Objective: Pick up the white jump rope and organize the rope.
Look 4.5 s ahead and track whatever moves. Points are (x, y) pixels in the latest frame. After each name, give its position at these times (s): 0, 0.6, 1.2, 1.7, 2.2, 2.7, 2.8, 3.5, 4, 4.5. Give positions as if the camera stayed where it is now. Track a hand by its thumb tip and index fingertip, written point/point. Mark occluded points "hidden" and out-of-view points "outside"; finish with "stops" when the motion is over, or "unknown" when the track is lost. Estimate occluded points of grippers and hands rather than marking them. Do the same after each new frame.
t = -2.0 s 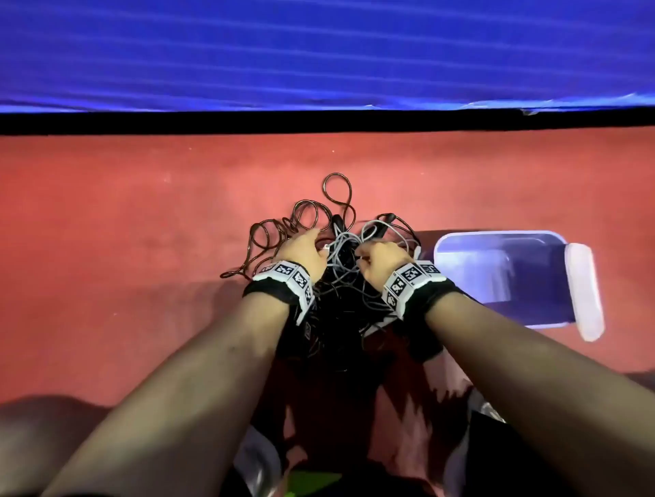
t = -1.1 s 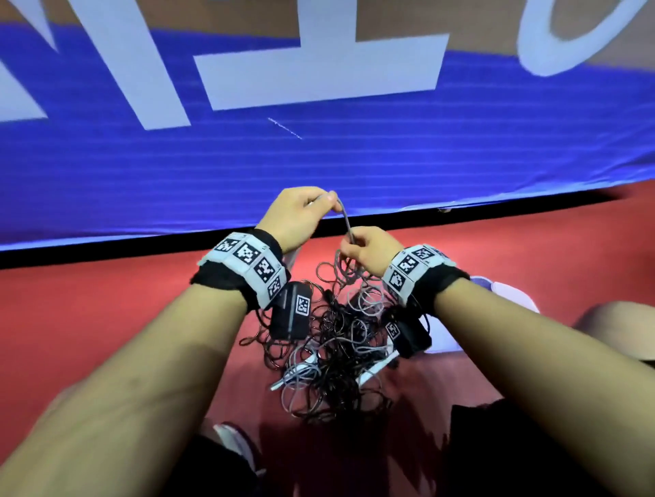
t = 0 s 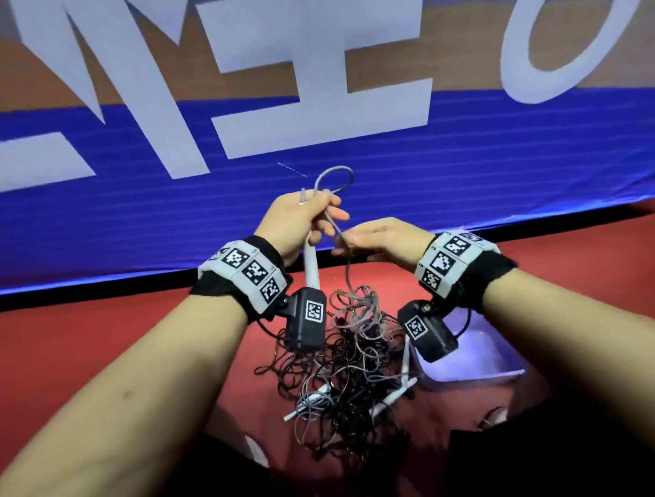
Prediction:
white-handled jump rope with gray cord: (319, 246) (341, 254) (287, 253) (340, 268) (337, 272) (286, 249) (281, 247) (300, 257) (296, 258) (299, 263)
left hand: (324, 192)/(336, 203) (347, 234)/(351, 248) (252, 196)/(266, 207) (355, 247)/(346, 251) (356, 236)/(362, 247) (253, 212)/(258, 219) (240, 216)/(247, 221) (291, 228)/(285, 230) (282, 230)/(273, 223) (291, 235)/(282, 236)
right hand: (339, 238)/(333, 245) (379, 188)/(376, 181) (368, 263)/(372, 272) (358, 238)/(357, 250) (354, 255)/(364, 255) (400, 233)/(398, 242) (416, 225)/(411, 234) (335, 265)/(343, 225) (344, 238)/(350, 251) (344, 262)/(337, 257)

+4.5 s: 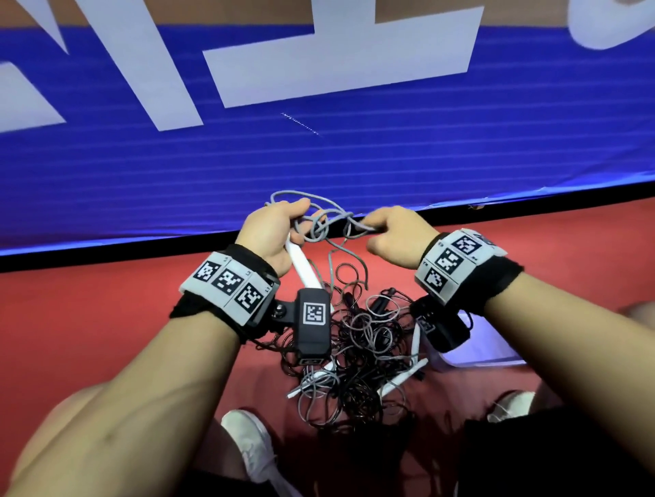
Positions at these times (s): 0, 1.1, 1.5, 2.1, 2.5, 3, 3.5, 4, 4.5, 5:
white-handled jump rope with gray cord: (312, 238) (292, 218) (283, 229) (307, 238) (318, 235) (315, 225) (273, 224) (341, 257) (339, 250) (352, 259)
left hand: (304, 205)/(294, 206) (228, 189)/(245, 200) (226, 177)/(250, 192) (277, 167)/(292, 189) (300, 164)/(313, 188) (281, 178)/(294, 197) (207, 183)/(222, 191) (369, 243)/(370, 240) (357, 202)/(367, 220) (372, 257)/(374, 258)
right hand: (366, 239)/(356, 232) (431, 201)/(425, 209) (425, 235)/(419, 234) (327, 257)/(330, 265) (354, 214)/(357, 224) (385, 202)/(387, 219) (447, 208)/(439, 212) (392, 181)/(391, 180) (416, 191)/(394, 187) (384, 166)/(376, 179)

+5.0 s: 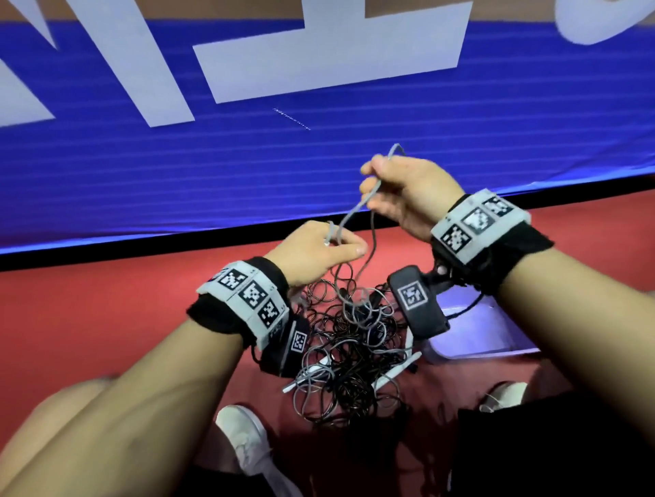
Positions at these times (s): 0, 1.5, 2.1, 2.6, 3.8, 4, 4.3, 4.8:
white-handled jump rope with gray cord: (343, 251) (321, 236) (356, 247) (331, 252) (334, 259) (352, 260) (353, 263) (321, 259)
left hand: (362, 250)/(364, 250) (307, 154)/(320, 169) (384, 223)/(380, 188) (339, 171)/(350, 193) (350, 200)/(354, 203) (368, 263)/(372, 256) (351, 224)/(360, 236) (330, 185)/(343, 195)
right hand: (373, 159)/(365, 172) (359, 281)/(355, 284) (399, 152)/(394, 153) (359, 251)/(348, 247) (359, 197)/(371, 210) (397, 148)/(392, 152) (421, 177)/(411, 160) (326, 275)/(323, 275)

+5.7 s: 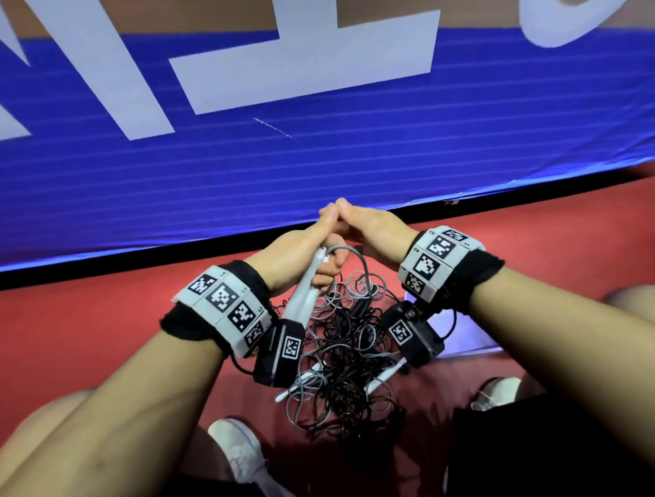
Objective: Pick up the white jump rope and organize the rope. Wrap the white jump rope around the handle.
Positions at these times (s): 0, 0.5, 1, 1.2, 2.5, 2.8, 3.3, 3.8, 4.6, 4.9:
white-handled jump rope with gray cord: (309, 282) (313, 269) (320, 248) (326, 229) (342, 227) (334, 210) (302, 180) (287, 182) (220, 181) (310, 218)
left hand: (341, 205)/(341, 262) (338, 253)/(337, 239) (328, 259)/(339, 241) (322, 252)/(330, 244) (340, 253)/(344, 239) (325, 231)/(325, 245) (317, 206)/(315, 200) (301, 193)/(305, 189) (235, 193)/(229, 184) (318, 231)/(314, 217)
right hand: (333, 204)/(314, 222) (339, 208)/(358, 218) (364, 179)/(358, 189) (377, 172)/(372, 185) (363, 174)/(359, 193) (379, 154)/(374, 169) (341, 211)/(346, 228) (318, 241)/(325, 266) (337, 243)/(350, 254) (350, 200)/(350, 206)

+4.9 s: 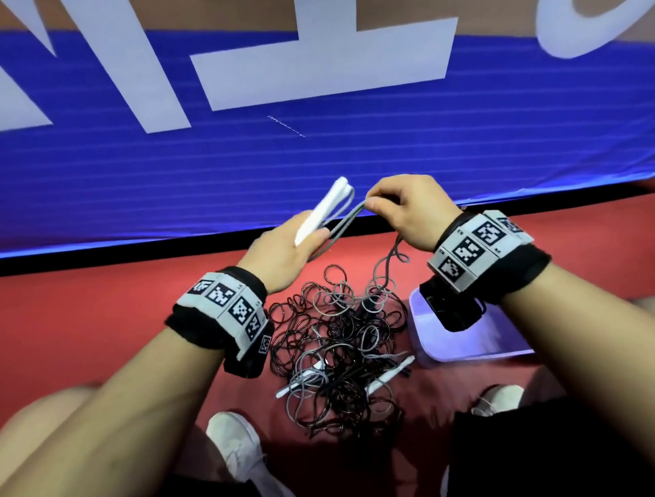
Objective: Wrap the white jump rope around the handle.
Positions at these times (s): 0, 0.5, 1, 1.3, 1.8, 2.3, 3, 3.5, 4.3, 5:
white-handled jump rope with gray cord: (322, 215) (365, 239) (326, 187) (311, 200) (288, 211) (344, 252) (341, 192) (333, 192) (300, 200) (338, 243)
left hand: (330, 229)/(326, 215) (359, 241)/(370, 252) (313, 193)/(324, 193) (306, 201)/(289, 221) (288, 213)/(264, 229) (353, 262)/(316, 263) (311, 210)/(322, 200) (337, 200)/(312, 209) (297, 205)/(281, 220) (341, 245)/(310, 255)
right hand: (363, 199)/(362, 205) (377, 206)/(378, 208) (327, 255)/(325, 260) (334, 239)/(340, 254) (348, 250)/(354, 251) (357, 194)/(359, 207) (346, 231)/(339, 247) (353, 234)/(345, 239) (332, 242)/(347, 260) (351, 217)/(349, 225)

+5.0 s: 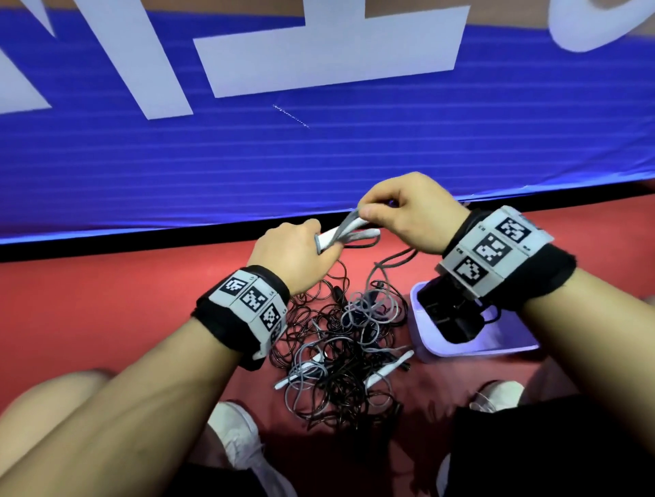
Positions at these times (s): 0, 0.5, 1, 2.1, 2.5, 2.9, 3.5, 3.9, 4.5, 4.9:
white-handled jump rope with gray cord: (343, 235) (371, 222) (333, 180) (320, 176) (315, 197) (316, 203) (355, 243) (380, 232) (349, 186) (325, 177)
left hand: (345, 237)/(314, 246) (361, 228)/(340, 249) (323, 187)/(314, 202) (316, 179)/(297, 199) (310, 201)/(293, 210) (314, 210)/(294, 218) (357, 247)/(323, 260) (373, 240)/(353, 256) (342, 193)/(344, 183) (328, 187)/(307, 193)
right hand: (357, 208)/(355, 217) (374, 219)/(364, 221) (342, 244)/(342, 250) (350, 224)/(344, 238) (328, 237)/(331, 253) (355, 231)/(367, 244) (367, 219)/(370, 224) (376, 214)/(384, 228) (360, 224)/(356, 231) (348, 218)/(345, 235)

